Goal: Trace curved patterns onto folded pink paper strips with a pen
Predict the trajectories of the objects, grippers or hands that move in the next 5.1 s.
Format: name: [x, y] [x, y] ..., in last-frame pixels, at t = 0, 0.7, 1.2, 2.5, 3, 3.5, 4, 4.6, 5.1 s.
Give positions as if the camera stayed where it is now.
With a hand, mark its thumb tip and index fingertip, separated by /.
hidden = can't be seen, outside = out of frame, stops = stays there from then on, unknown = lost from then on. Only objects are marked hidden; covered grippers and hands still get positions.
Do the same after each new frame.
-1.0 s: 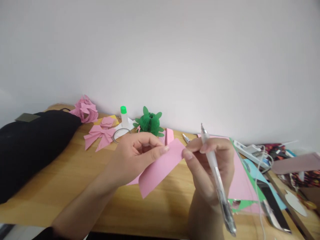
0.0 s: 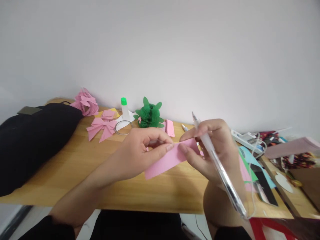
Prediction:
clear white pen: [219, 165] [251, 193] [227, 215] [211, 172] [162, 172] [157, 171] [160, 159] [157, 161] [156, 163]
folded pink paper strip: [171, 159] [164, 190] [160, 206] [171, 185] [145, 158] [142, 153] [142, 161] [143, 166] [139, 171]
wavy pink paper template: [158, 162] [158, 162] [158, 162] [158, 162] [158, 162] [154, 158] [156, 162] [156, 165] [155, 169]
left hand: [172, 145]/[173, 153] [166, 173]/[163, 183] [175, 181]/[177, 193] [167, 178]/[160, 187] [145, 167]/[141, 162] [142, 164]/[140, 158] [145, 166]/[141, 169] [146, 173]/[138, 176] [143, 177]/[135, 180]
right hand: [182, 146]/[195, 137] [201, 165]/[214, 155] [182, 181]/[192, 180] [182, 168]/[191, 157] [157, 165]/[165, 162] [153, 163]/[159, 163] [158, 153]/[164, 153] [157, 155]/[162, 155] [154, 156]/[161, 156]

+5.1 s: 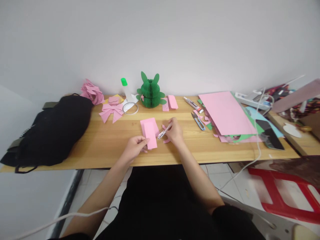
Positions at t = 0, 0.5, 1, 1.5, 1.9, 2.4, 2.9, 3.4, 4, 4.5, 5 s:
clear white pen: [165, 131] [189, 128] [178, 131] [175, 131] [174, 132] [174, 132] [175, 132] [178, 134] [179, 155] [178, 154] [181, 144]
folded pink paper strip: [150, 135] [163, 133] [172, 132] stops
wavy pink paper template: [165, 134] [182, 131] [173, 131] [171, 130] stops
right hand: [162, 126]/[168, 124] [181, 125]/[190, 123] [174, 127]/[181, 124] [171, 127]/[177, 125] [171, 128]/[176, 126] [171, 128]/[175, 126] [170, 128]/[176, 126] [175, 129]/[179, 127] [174, 150]/[172, 149] [174, 147]/[171, 148] [171, 133]/[170, 136]

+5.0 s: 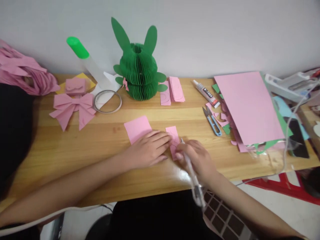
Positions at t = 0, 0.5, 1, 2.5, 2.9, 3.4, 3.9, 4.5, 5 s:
clear white pen: [192, 173] [200, 136] [199, 139] [198, 137] [200, 136] [202, 136] [204, 142] [206, 145] [207, 147]
left hand: [170, 156]/[171, 144] [170, 155]/[170, 145] [169, 153]/[171, 142] [169, 149]/[171, 141] [170, 153]/[171, 145] [171, 156]/[171, 146] stops
right hand: [176, 152]/[174, 153] [175, 132]/[176, 131] [174, 133]/[175, 133] [175, 133]/[175, 133] [176, 133]/[176, 134] [177, 134]/[177, 134] [179, 137]/[180, 137] [180, 139]/[181, 139] [181, 139]/[181, 140]

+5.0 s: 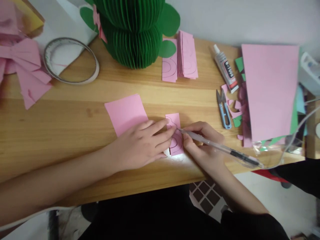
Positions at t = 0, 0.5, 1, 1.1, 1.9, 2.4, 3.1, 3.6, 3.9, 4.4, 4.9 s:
clear white pen: [219, 147] [220, 149] [220, 148] [220, 148] [214, 145] [207, 141] [209, 141] [214, 146] [211, 144] [220, 164] [199, 178]
right hand: [184, 133]/[184, 133] [184, 137]/[184, 137] [184, 135]/[184, 135] [184, 135]/[184, 135] [179, 134]/[178, 133] [175, 130]/[173, 127] [176, 131]/[176, 129] [178, 135]/[178, 136] [175, 138]/[174, 136] [189, 143]/[187, 135] [179, 151]/[176, 147]

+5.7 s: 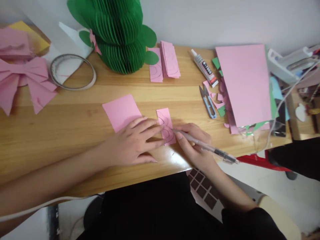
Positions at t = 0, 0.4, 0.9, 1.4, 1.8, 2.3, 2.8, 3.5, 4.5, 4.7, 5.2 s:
clear white pen: [205, 145] [197, 144] [194, 140] [194, 140] [200, 141] [197, 141] [201, 139] [206, 147] [199, 141] [199, 141] [205, 139]
right hand: [177, 134]/[171, 132] [171, 136]/[168, 132] [168, 135]/[163, 132] [168, 135]/[163, 131] [172, 134]/[170, 131] [170, 134]/[166, 131] [173, 133]/[171, 132] [176, 139]/[173, 138] [170, 142]/[166, 141] [170, 142]/[166, 140] [177, 138]/[174, 136]

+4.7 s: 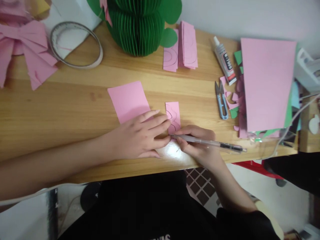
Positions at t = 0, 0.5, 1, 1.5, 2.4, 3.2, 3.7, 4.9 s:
clear white pen: [209, 142] [215, 140] [207, 151] [215, 135] [213, 132] [216, 136] [218, 140] [220, 146]
left hand: [162, 154]/[167, 139] [161, 154]/[168, 137] [161, 156]/[167, 138] [170, 158]/[168, 139] [170, 158]/[169, 139] [168, 157]/[169, 139] stops
right hand: [176, 139]/[172, 136] [184, 135]/[181, 133] [184, 133]/[180, 125] [187, 125]/[183, 120] [183, 124]/[181, 124] [185, 127]/[184, 127] [186, 129]/[185, 130] [188, 132]/[188, 134]

